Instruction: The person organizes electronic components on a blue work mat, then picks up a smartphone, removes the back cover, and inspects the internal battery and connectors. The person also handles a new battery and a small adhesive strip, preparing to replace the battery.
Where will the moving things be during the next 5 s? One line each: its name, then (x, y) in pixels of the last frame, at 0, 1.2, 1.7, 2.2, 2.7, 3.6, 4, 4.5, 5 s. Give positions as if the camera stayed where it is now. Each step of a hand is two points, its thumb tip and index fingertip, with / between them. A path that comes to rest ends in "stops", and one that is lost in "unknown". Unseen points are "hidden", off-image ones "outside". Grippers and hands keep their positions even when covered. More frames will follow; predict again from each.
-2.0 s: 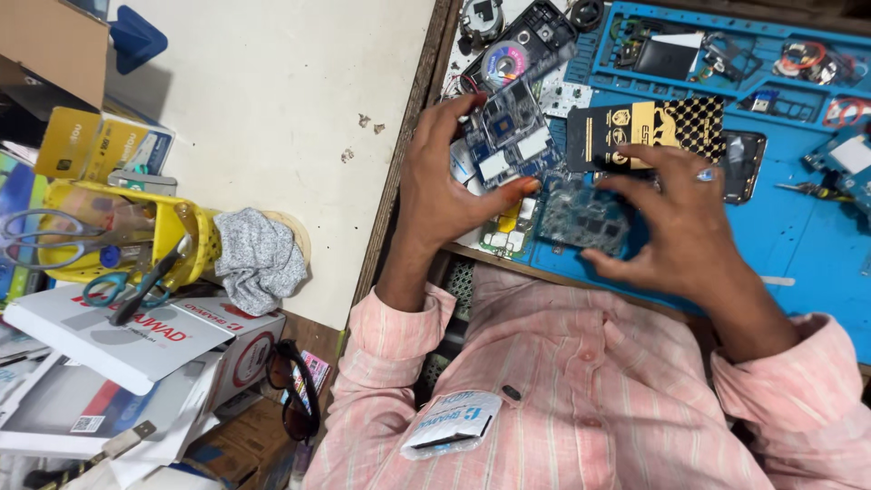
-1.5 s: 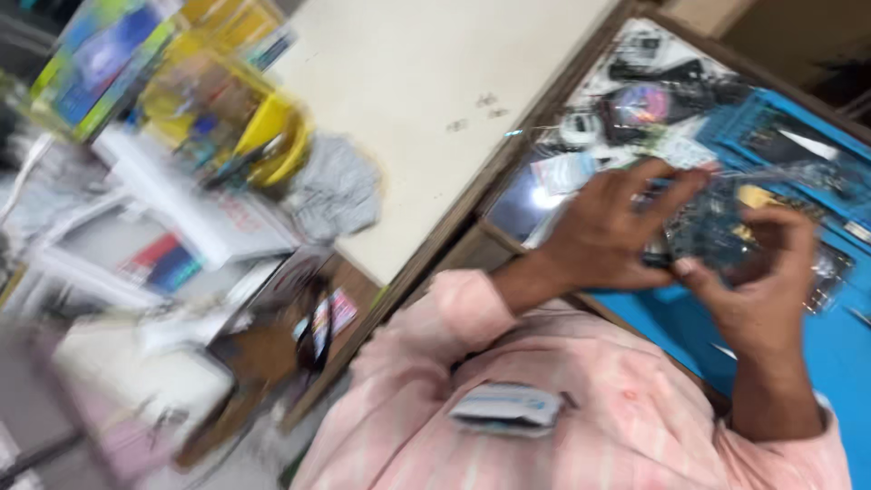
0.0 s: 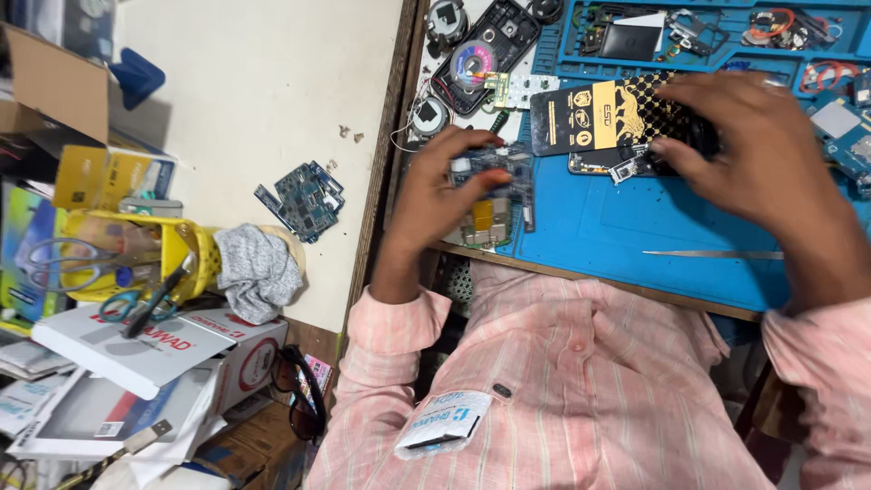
stack of dark blue circuit boards: (495, 180) (278, 172) stops
green circuit board with yellow patch: (486, 220) (279, 229) stops
black and gold ESD packet: (606, 116) (404, 163) (363, 205) stops
bunch of blue circuit boards with silver shields: (844, 129) (844, 129) (860, 140) outside (641, 36) (314, 208) stops
opened phone chassis: (633, 158) (633, 158) (673, 144) (669, 141) (679, 124) (683, 122) stops
left hand: (508, 178)/(496, 138) (238, 165)/(174, 134) (597, 215)/(614, 130) (601, 182)/(631, 108) (656, 152)/(679, 80) (648, 164)/(662, 72) (633, 161)/(646, 77) (630, 154)/(638, 73) (673, 247)/(686, 217)
right hand: (664, 152)/(674, 90) (420, 140)/(413, 108) (805, 198)/outside outside (650, 122)/(663, 85) (806, 243)/(829, 220) (761, 260)/(769, 252) (760, 236)/(758, 229) (799, 204)/(813, 197)

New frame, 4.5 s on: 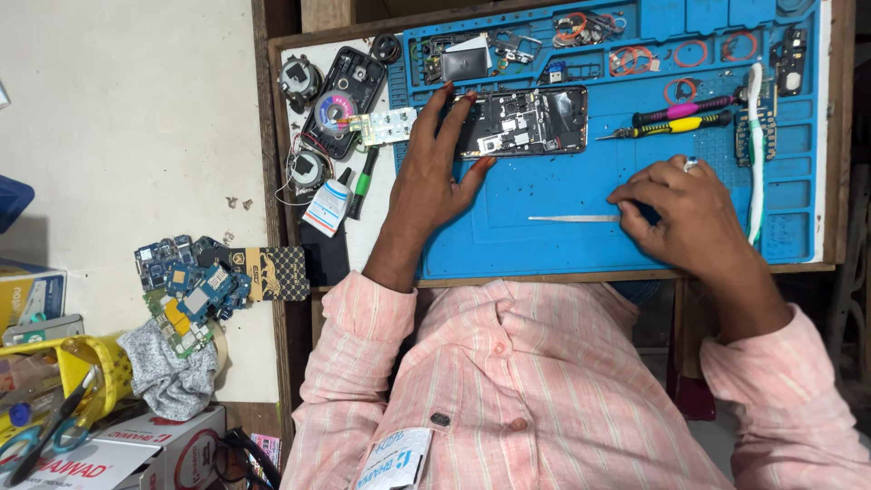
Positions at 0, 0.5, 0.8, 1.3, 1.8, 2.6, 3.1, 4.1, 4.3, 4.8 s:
metal tweezers: (582, 218) (592, 221) (599, 219) (573, 235) (505, 219) (414, 165) (424, 159) (408, 162) stops
yellow and pink screwdrivers: (680, 117) (680, 117) (680, 117) (680, 117) (687, 104) (698, 72) stops
white and green toothbrush: (755, 152) (755, 152) (755, 118) (772, 145) stops
white and green keypad circuit board: (384, 127) (384, 127) (384, 127) (384, 127) (384, 127) (384, 127) (384, 127) (398, 95) (407, 94) (227, 158)
left hand: (493, 162)/(470, 92) (551, 234)/(552, 206) (560, 233)/(561, 217) (551, 228)/(548, 221) (473, 227)/(470, 216) (374, 191)/(370, 183) (385, 186)/(386, 175) (399, 108)/(407, 70) (406, 107)/(406, 68) (250, 166)/(197, 125)
right hand: (622, 205)/(617, 199) (641, 169)/(650, 161) (694, 138)/(691, 131) (582, 221)/(573, 210) (680, 125)/(688, 98) (501, 189)/(518, 93) (544, 189)/(572, 86) (586, 163)/(614, 99) stops

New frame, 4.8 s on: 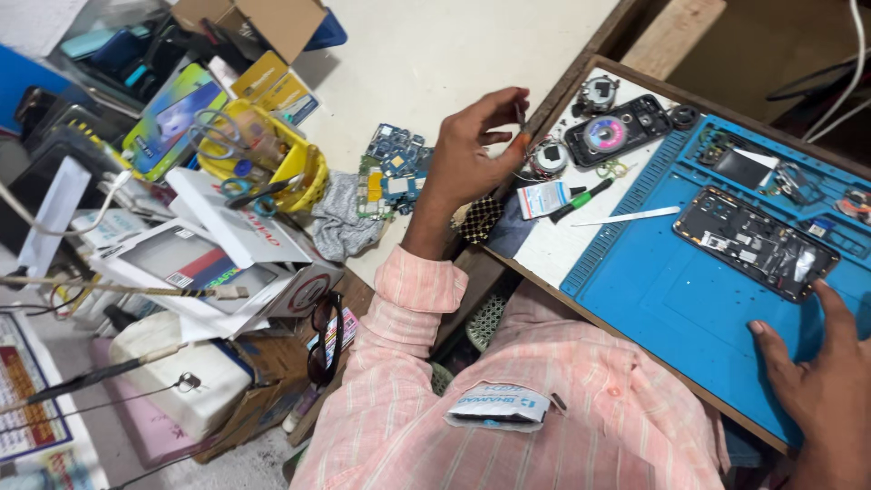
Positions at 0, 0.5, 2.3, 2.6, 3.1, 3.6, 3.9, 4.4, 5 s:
white and green keypad circuit board: (521, 120) (506, 95) (453, 154) stops
white sleeve with diamond logo: (498, 406) (498, 406) hidden hidden (841, 290) (868, 301) outside (795, 250) (684, 193)
black smartphone with printed screen film: hidden hidden hidden hidden hidden outside (823, 327) (814, 338) (804, 322)
left hand: (528, 136)/(525, 86) (506, 113)/(484, 50) (677, 422)/(696, 401) (680, 411)/(703, 381) (753, 360)/(773, 254) outside (850, 266)/outside (738, 216)/(774, 159) (620, 160)/(653, 97)
right hand: (756, 329)/(827, 300) (754, 329)/(811, 294) (581, 472)/(563, 418) (637, 457)/(635, 403) outside outside (858, 333)/(851, 307) (838, 338)/(837, 315) (849, 345)/(865, 328)

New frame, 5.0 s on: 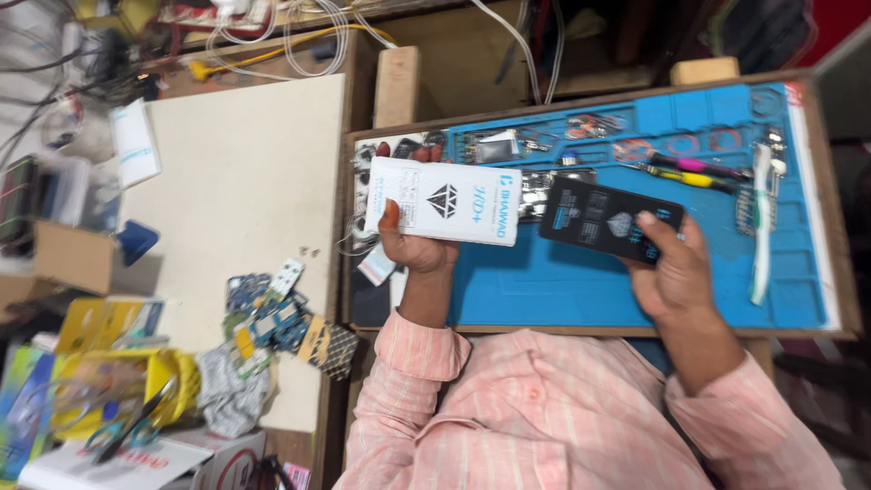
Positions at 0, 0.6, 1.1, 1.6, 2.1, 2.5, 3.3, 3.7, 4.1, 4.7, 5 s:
white sleeve with diamond logo: (444, 200) (291, 239) (328, 224) (212, 314) (226, 308) (220, 287) stops
black smartphone with printed screen film: (611, 220) (631, 201) (642, 207) (641, 201) (625, 228) (620, 230) (577, 208) (583, 218) stops
left hand: (388, 206)/(386, 146) (250, 232)/(250, 216) (288, 216)/(289, 207) (179, 272)/(130, 264) (318, 244)/(244, 217) (591, 285)/(583, 183) (587, 244)/(577, 174) (592, 256)/(588, 189) (597, 263)/(585, 195) stops
right hand: (644, 218)/(646, 198) (667, 201)/(668, 181) (671, 210)/(675, 182) (692, 204)/(673, 196) (666, 225)/(659, 210) (658, 212)/(651, 196) (618, 209)/(611, 200) (605, 225)/(604, 204) (606, 230)/(605, 211) stops

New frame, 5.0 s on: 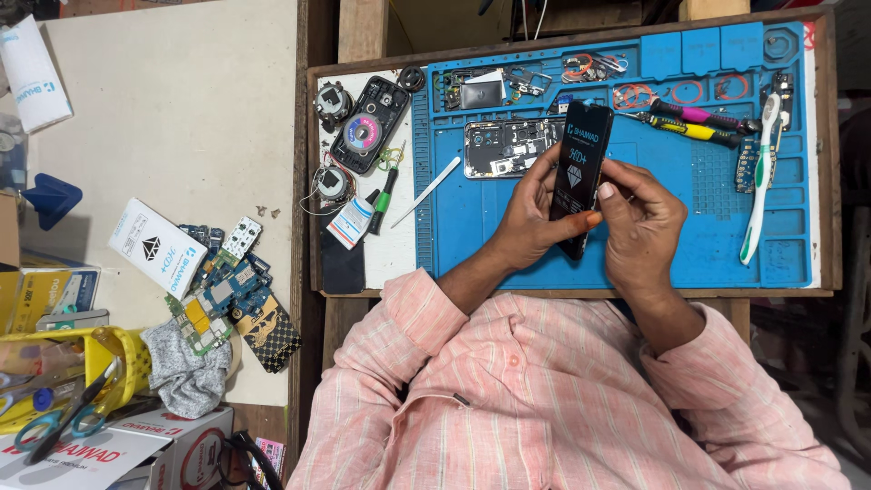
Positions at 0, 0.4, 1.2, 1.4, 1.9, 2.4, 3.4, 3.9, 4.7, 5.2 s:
black smartphone with printed screen film: (581, 171) (578, 172) (578, 170) (580, 170) (579, 169) (580, 166) (597, 151) (615, 156) (596, 148) (594, 149)
left hand: (594, 220)/(577, 141) (593, 218)/(577, 140) (597, 220)/(569, 137) (596, 219)/(569, 136) (597, 219)/(568, 137) (600, 219)/(568, 134) (602, 236)/(536, 124) (594, 234)/(560, 127) (590, 227)/(539, 126) (592, 230)/(539, 128)
right hand: (603, 187)/(606, 164) (601, 185)/(605, 162) (604, 187)/(606, 165) (605, 186)/(606, 165) (605, 185)/(607, 163) (619, 182)/(611, 161) (616, 178)/(620, 137) (636, 166)/(636, 163) (602, 212)/(617, 131) (600, 209)/(614, 133)

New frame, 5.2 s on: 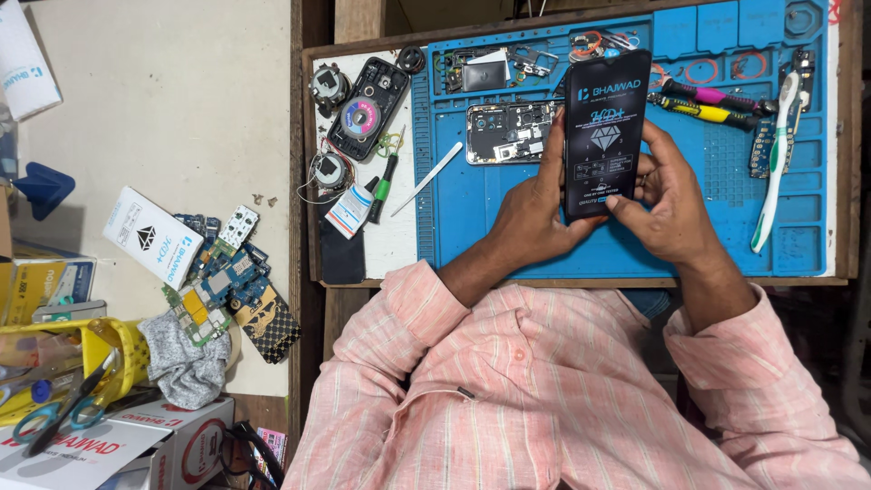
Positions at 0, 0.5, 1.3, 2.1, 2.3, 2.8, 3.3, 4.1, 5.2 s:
black smartphone with printed screen film: (604, 135) (608, 136) (620, 146) (615, 144) (612, 144) (612, 142) (611, 140) stops
left hand: (600, 218)/(548, 112) (606, 227)/(550, 115) (601, 226)/(567, 119) (601, 228)/(561, 119) (603, 230)/(559, 116) (601, 225)/(559, 114) (604, 227)/(557, 113) (606, 225)/(555, 112) (603, 217)/(555, 103)
right hand: (609, 197)/(625, 118) (627, 186)/(627, 118) (601, 168)/(634, 137) (595, 174)/(631, 129) (608, 169)/(631, 126) (592, 181)/(629, 119) (624, 174)/(634, 114) (624, 187)/(637, 107) (622, 195)/(635, 104)

